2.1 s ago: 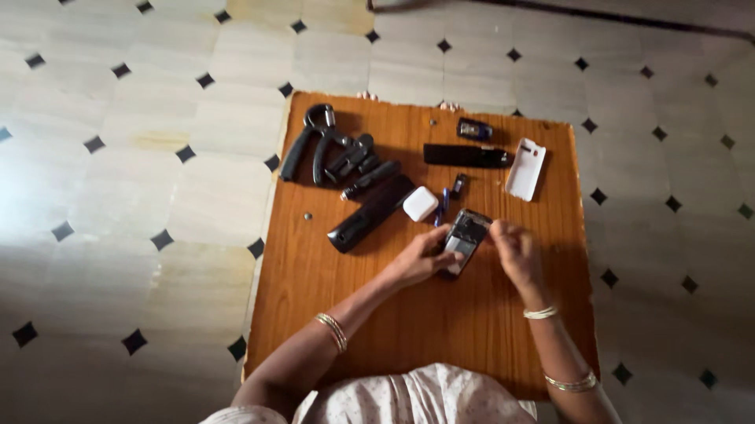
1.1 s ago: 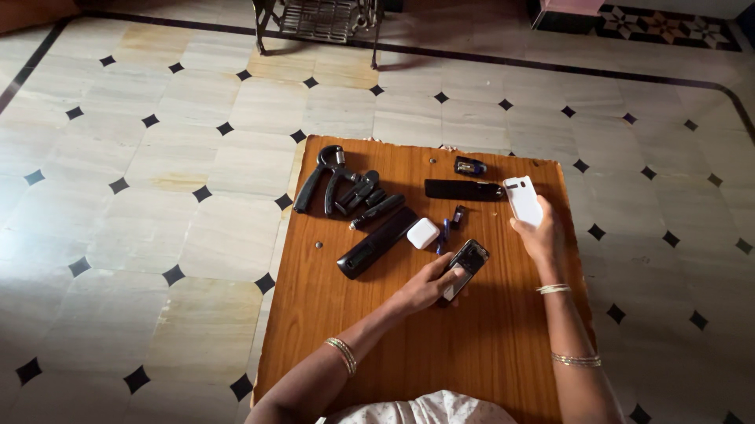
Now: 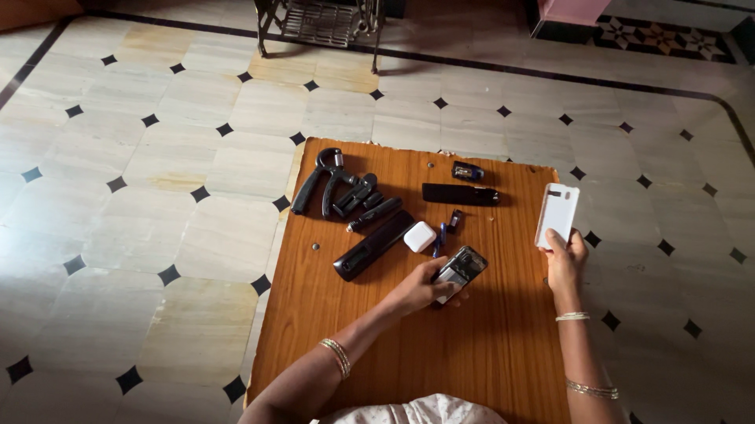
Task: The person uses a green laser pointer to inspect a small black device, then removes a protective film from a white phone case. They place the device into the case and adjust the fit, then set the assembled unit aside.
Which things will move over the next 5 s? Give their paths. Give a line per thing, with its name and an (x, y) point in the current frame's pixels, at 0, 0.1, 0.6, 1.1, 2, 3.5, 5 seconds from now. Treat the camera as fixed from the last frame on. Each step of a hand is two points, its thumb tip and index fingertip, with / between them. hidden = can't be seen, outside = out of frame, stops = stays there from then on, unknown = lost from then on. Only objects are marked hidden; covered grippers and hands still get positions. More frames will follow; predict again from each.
keypad mobile phone: (458, 276) (457, 276) (455, 280) (453, 271) (441, 261) (440, 243) (449, 285)
white phone back cover: (557, 217) (558, 218) (548, 220) (534, 227) (516, 232) (447, 242) (450, 286)
left hand: (457, 284)/(463, 276) (456, 281)/(458, 266) (458, 282)/(460, 280) (452, 268)/(457, 263) (425, 243)/(449, 244) (444, 258)/(447, 235) (452, 268)/(454, 259)
right hand: (550, 231)/(553, 226) (550, 232)/(553, 227) (537, 233)/(541, 222) (521, 239)/(525, 233) (508, 243)/(507, 237) (449, 266)/(454, 236) (467, 256)/(457, 255)

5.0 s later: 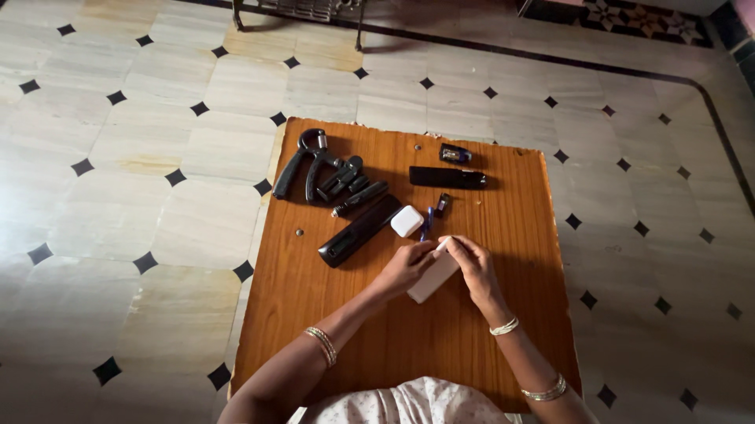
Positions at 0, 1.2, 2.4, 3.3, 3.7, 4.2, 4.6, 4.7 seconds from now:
keypad mobile phone: (433, 272) (433, 270) (422, 271) (430, 262) (430, 253) (441, 257) stops
white phone back cover: (434, 273) (434, 271) (424, 272) (431, 263) (431, 254) (441, 257) stops
left hand: (436, 255)/(438, 246) (436, 251)/(440, 248) (428, 236)/(429, 246) (434, 241)/(437, 242) (425, 232)/(430, 238) (430, 242)/(430, 246) stops
right hand: (452, 242)/(441, 242) (458, 239)/(441, 240) (452, 245)/(444, 252) (464, 238)/(456, 246) (449, 245)/(445, 247) (457, 245)/(453, 249) stops

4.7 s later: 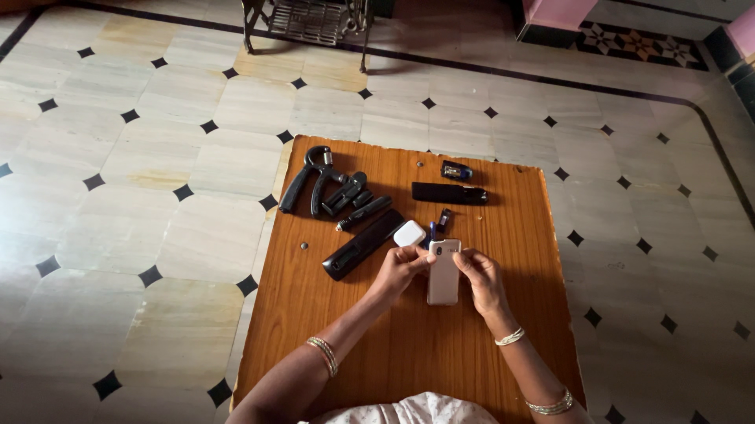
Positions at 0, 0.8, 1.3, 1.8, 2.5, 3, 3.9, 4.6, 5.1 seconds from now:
keypad mobile phone: (444, 272) (442, 266) (441, 267) (431, 277) (423, 265) (444, 272) (441, 263) (440, 266) (440, 272)
white phone back cover: (444, 272) (442, 266) (441, 267) (431, 277) (423, 266) (444, 277) (441, 265) (439, 268) (440, 274)
left hand: (432, 259)/(431, 263) (428, 252)/(429, 260) (430, 253)/(432, 257) (436, 264)/(434, 258) (418, 247)/(419, 242) (438, 265)/(438, 259) (435, 270)/(434, 262) (432, 274)/(433, 261) (435, 277)/(436, 268)
right hand: (459, 258)/(456, 264) (457, 260)/(450, 258) (456, 260)/(450, 260) (445, 268)/(440, 272) (435, 274)/(433, 274) (452, 269)/(447, 262) (451, 271)/(447, 259) (448, 273)/(447, 260) (444, 280)/(445, 269)

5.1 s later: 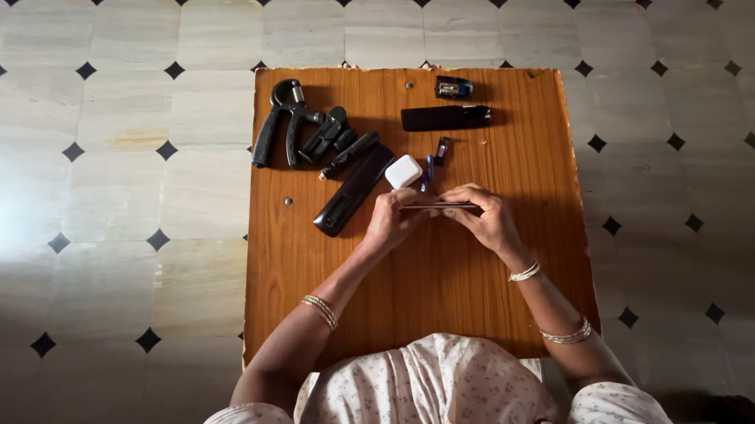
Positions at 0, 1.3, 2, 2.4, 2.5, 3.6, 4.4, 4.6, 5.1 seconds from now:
keypad mobile phone: (439, 205) (432, 201) (433, 206) (434, 203) (433, 201) (433, 234) (433, 209) (439, 209) (439, 205)
white phone back cover: (439, 207) (433, 203) (434, 208) (435, 206) (435, 204) (433, 235) (433, 211) (439, 213) (439, 208)
left hand: (434, 211)/(434, 201) (435, 211)/(433, 194) (438, 215)/(437, 203) (437, 212)/(434, 201) (431, 204)/(433, 194) (442, 208)/(433, 205) (427, 194)/(430, 184) (431, 204)/(432, 189) (435, 210)/(437, 203)

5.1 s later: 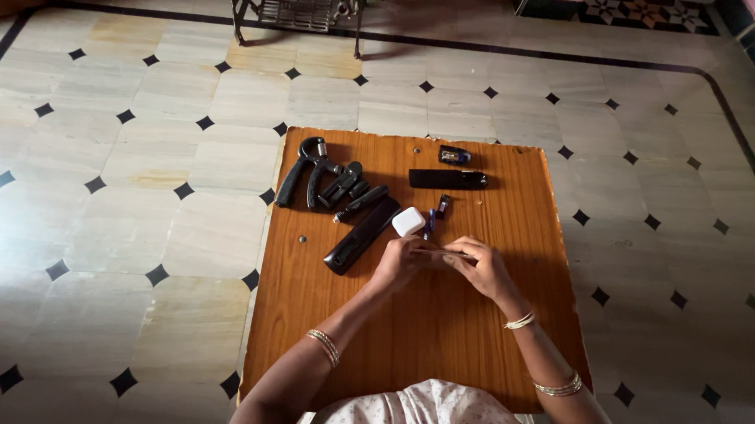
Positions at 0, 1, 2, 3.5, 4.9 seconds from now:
white phone back cover: (439, 254) (443, 242) (444, 247) (429, 261) (447, 240)
left hand: (435, 257)/(437, 250) (429, 242)/(432, 240) (432, 251)/(433, 246) (426, 240)/(424, 247) (440, 274)/(433, 227)
right hand: (445, 259)/(443, 248) (456, 247)/(458, 236) (450, 249)/(449, 238) (446, 257)/(445, 256) (461, 240)/(457, 242)

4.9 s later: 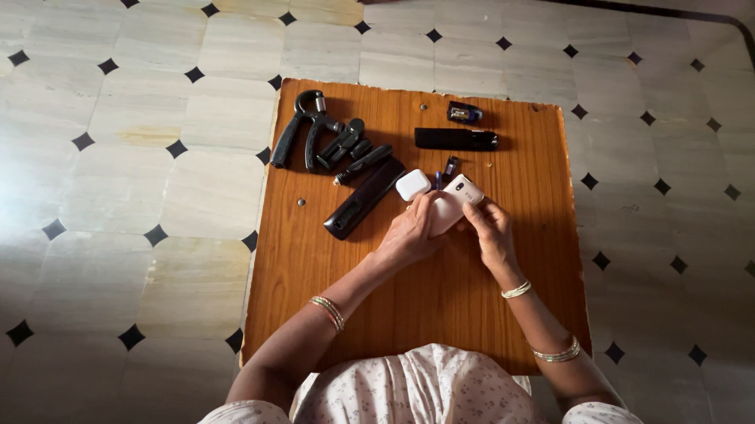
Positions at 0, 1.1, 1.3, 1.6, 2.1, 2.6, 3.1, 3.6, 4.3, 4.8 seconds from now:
keypad mobile phone: (452, 206) (450, 213) (454, 216) (451, 221) (448, 220) (446, 216) (452, 215) (447, 214) (447, 210) (451, 205)
left hand: (443, 240)/(438, 192) (440, 217)/(450, 208) (437, 214)/(441, 205) (448, 224)/(446, 222) (448, 224)/(445, 218) (443, 217)/(444, 212) (444, 218)/(445, 218) (441, 209)/(446, 211) (433, 187)/(445, 195) (440, 197)/(435, 207)
right hand: (467, 206)/(463, 208) (474, 205)/(472, 189) (474, 204)/(471, 197) (470, 208)/(469, 202) (462, 217)/(463, 226) (461, 216)/(462, 225) (464, 210)/(461, 220) (459, 208)/(455, 216) (459, 198)/(461, 195) (452, 202)/(451, 196)

